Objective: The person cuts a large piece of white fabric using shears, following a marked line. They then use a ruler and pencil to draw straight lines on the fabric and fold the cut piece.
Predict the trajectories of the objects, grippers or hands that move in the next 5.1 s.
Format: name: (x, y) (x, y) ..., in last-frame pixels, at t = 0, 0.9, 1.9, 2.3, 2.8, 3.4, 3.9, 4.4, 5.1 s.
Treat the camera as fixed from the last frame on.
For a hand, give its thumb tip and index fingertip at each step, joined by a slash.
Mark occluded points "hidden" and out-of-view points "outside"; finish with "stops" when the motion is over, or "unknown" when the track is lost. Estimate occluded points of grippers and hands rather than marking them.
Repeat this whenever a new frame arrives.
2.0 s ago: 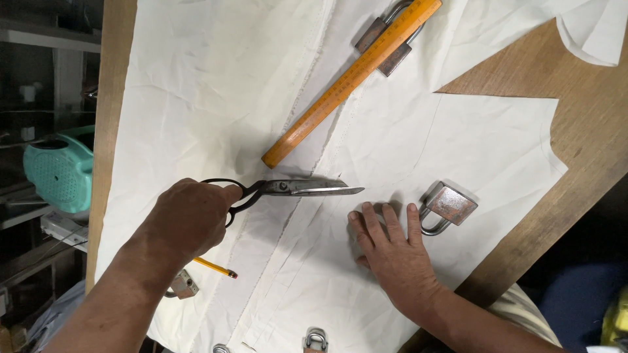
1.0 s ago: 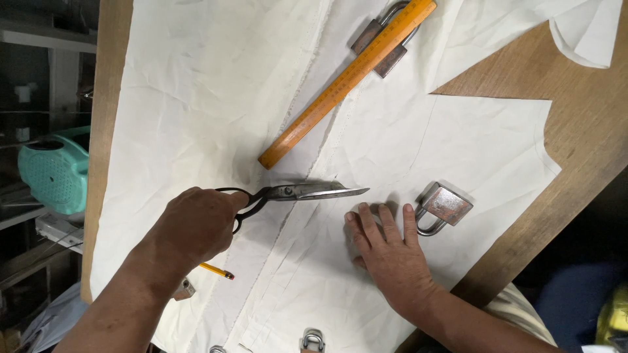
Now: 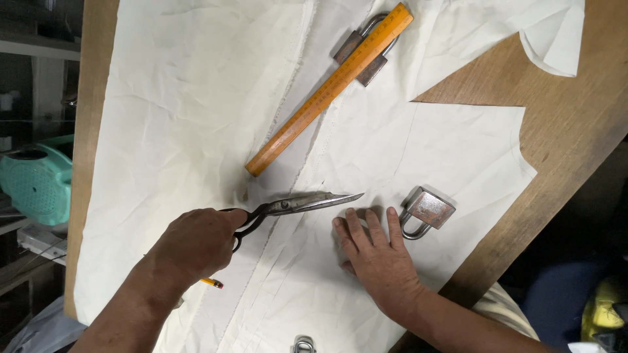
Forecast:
large metal shears with black handles: (284, 205) (292, 212) (298, 221) (304, 221) (312, 226) (324, 230) (331, 234) (340, 234) (353, 234)
left hand: (208, 240)/(228, 238) (227, 247)/(241, 249) (248, 261)/(252, 266) (256, 264)/(259, 268) (268, 270)/(271, 275) (284, 280)/(291, 283) (300, 288)/(308, 286) (316, 290)/(315, 289) (333, 293)/(333, 294)
right hand: (342, 263)/(337, 219) (371, 232)/(380, 198) (378, 225)/(385, 192) (386, 218)/(394, 185) (388, 215)/(394, 184) (415, 182)/(422, 153) stops

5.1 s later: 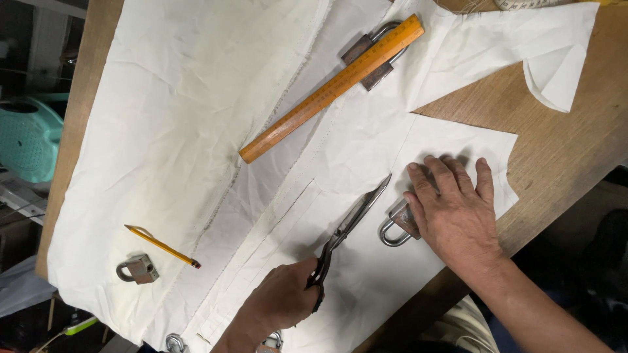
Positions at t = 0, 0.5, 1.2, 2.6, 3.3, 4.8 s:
large metal shears with black handles: (338, 235) (344, 235) (353, 230) (371, 207) (377, 196) outside
left hand: (310, 290)/(310, 291) (320, 293)/(316, 293) (331, 290)/(328, 291) (357, 268)/(365, 267) (362, 256)/(369, 256) outside
right hand: (407, 192)/(414, 166) (409, 192)/(414, 166) (416, 186)/(415, 160) (424, 155)/(429, 126) (430, 153)/(437, 119) (465, 330)/(455, 319)

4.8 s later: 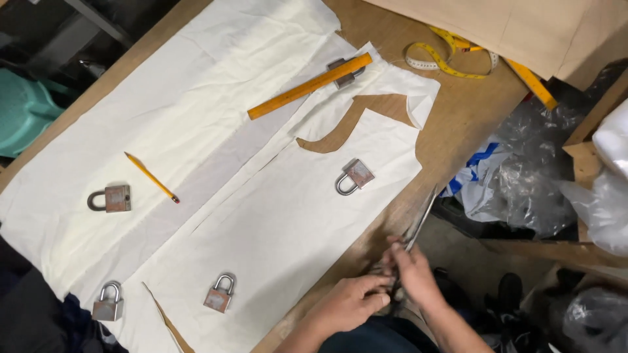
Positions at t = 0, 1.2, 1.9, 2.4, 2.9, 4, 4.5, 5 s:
large metal shears with black handles: (409, 243) (460, 71) hidden hidden hidden (457, 67) stops
orange wooden ruler: (310, 86) (310, 86) (323, 82) (281, 75) hidden (289, 54) hidden hidden
yellow pencil: (152, 177) (152, 177) (152, 177) (152, 177) (152, 177) (199, 285) (279, 301) (193, 343)
large white fabric sheet: (186, 132) (186, 132) (221, 113) (218, 127) (225, 114) (200, 138) stops
small silvery padlock: (108, 302) (108, 302) (108, 302) (103, 297) (80, 277) (90, 267) stops
left hand: (384, 294)/(378, 293) (318, 119)/(308, 106) (165, 258)/(137, 265) (138, 235)/(106, 248) (110, 228)/(105, 234) (210, 323)/(210, 311) (285, 296)/(289, 290) (188, 338)/(202, 333)
right hand: (397, 242)/(391, 242) (459, 83)/(476, 77) (334, 112)/(345, 72) (300, 98)/(298, 78) unknown

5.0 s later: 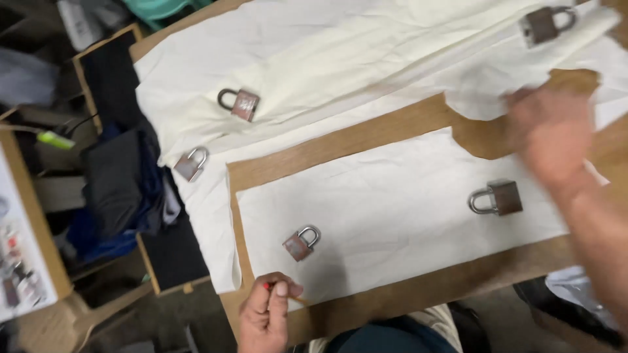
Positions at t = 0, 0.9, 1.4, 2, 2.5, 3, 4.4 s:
yellow pencil: (285, 291) (283, 265) (284, 264) (259, 245) (263, 233) (264, 223) (354, 128)
left hand: (283, 285)/(293, 285) (289, 266)/(296, 264) (291, 263)/(296, 262) (242, 236)/(257, 242) (249, 225)/(261, 241) (248, 213)/(262, 229) (364, 112)/(354, 125)
right hand: (519, 113)/(513, 102) (384, 167)/(438, 149) (384, 160)/(444, 144) (381, 160)/(445, 145) (382, 159)/(445, 145) (380, 159)/(446, 145) (384, 164)/(442, 147)

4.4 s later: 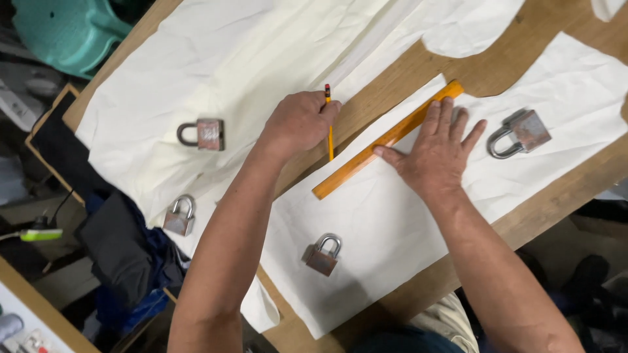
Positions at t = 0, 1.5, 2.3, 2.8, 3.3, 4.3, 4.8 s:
orange wooden ruler: (388, 139) (392, 141) (312, 211) (295, 218) (293, 218) (295, 215) (296, 213)
yellow pencil: (330, 124) (236, 195) (204, 302) (201, 290) (189, 278) (262, 179) (270, 178)
left hand: (334, 105)/(329, 121) (206, 214)/(238, 205) (180, 324)/(195, 306) (175, 308)/(193, 292) (165, 292)/(183, 277) (242, 175)/(260, 175) (258, 170)/(275, 176)
right hand: (378, 150)/(434, 106) (374, 150)/(438, 101) (306, 221)/(355, 179) (290, 228)/(337, 187) (285, 226)/(338, 189) stops

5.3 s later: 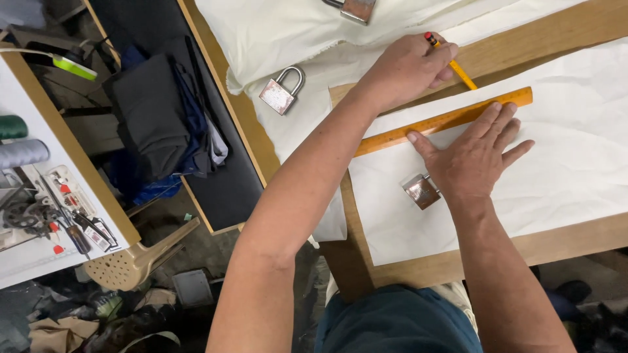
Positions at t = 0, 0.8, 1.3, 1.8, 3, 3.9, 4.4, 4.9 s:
orange wooden ruler: (442, 122) (431, 125) (429, 126) (443, 122) (506, 99) (501, 136) stops
yellow pencil: (452, 63) (344, 108) (293, 131) (376, 218) (321, 224) (346, 207) (372, 179) (365, 177)
small rusty padlock: (423, 191) (423, 191) (423, 191) (423, 191) (327, 187) stops
left hand: (454, 46)/(446, 72) (339, 95)/(342, 107) (286, 119)/(294, 131) (378, 222)/(376, 203) (329, 217)/(324, 212) (353, 201)/(358, 200) (384, 181)/(369, 188) (376, 174)/(357, 183)
right hand: (408, 133)/(503, 106) (405, 135)/(503, 105) (405, 136)/(503, 105) (467, 122)/(501, 92) (525, 144)/(530, 138) (505, 177)/(499, 111) stops

